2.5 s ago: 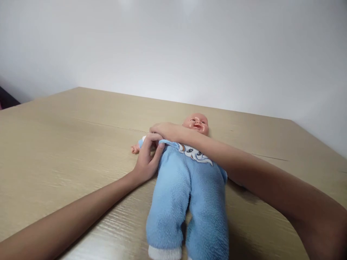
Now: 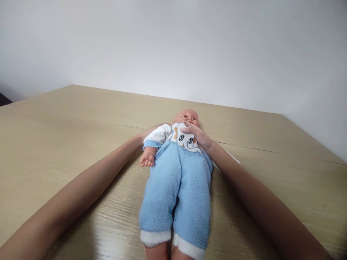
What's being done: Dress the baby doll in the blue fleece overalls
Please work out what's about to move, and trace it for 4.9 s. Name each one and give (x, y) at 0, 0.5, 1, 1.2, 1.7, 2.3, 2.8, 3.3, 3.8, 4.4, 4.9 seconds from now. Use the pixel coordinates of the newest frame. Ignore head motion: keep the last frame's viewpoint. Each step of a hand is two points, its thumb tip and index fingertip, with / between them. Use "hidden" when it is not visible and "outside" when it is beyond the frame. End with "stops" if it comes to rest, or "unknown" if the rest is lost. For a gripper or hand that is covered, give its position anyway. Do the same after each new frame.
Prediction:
right hand: (180, 131)/(182, 128) (178, 130)/(181, 129) (180, 136)/(183, 136) (177, 138)/(180, 137) (176, 138)/(179, 132) (185, 138)/(190, 135) (233, 177)/(234, 161) (236, 154)/(238, 146) (212, 146)/(204, 145) unknown

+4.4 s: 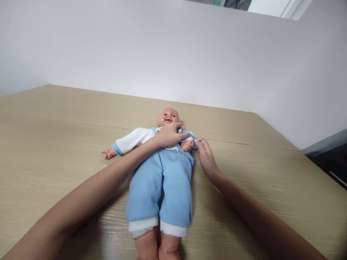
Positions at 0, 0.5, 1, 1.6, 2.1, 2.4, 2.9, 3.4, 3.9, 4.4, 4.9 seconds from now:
left hand: (188, 134)/(184, 134) (181, 128)/(183, 125) (181, 133)/(185, 131) (180, 128)/(180, 127) (144, 145)/(141, 150) (141, 146)/(142, 151) (142, 145)/(143, 148) (142, 143)/(143, 144) (165, 139)/(173, 132) (195, 151)/(199, 141) (187, 128)/(184, 122)

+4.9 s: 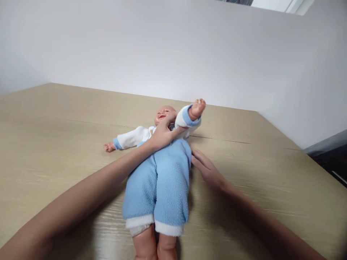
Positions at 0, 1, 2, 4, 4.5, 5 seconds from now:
baby doll in white shirt: (163, 149) (147, 134) (139, 130) hidden hidden hidden
blue fleece overalls: (158, 176) (138, 164) (131, 153) hidden hidden hidden
left hand: (189, 127)/(186, 120) (141, 99)/(152, 102) unknown
right hand: (189, 157)/(184, 155) (163, 137)/(158, 137) (154, 148)/(156, 148) (183, 163)/(181, 162) (189, 165)/(188, 164) (189, 166)/(187, 165)

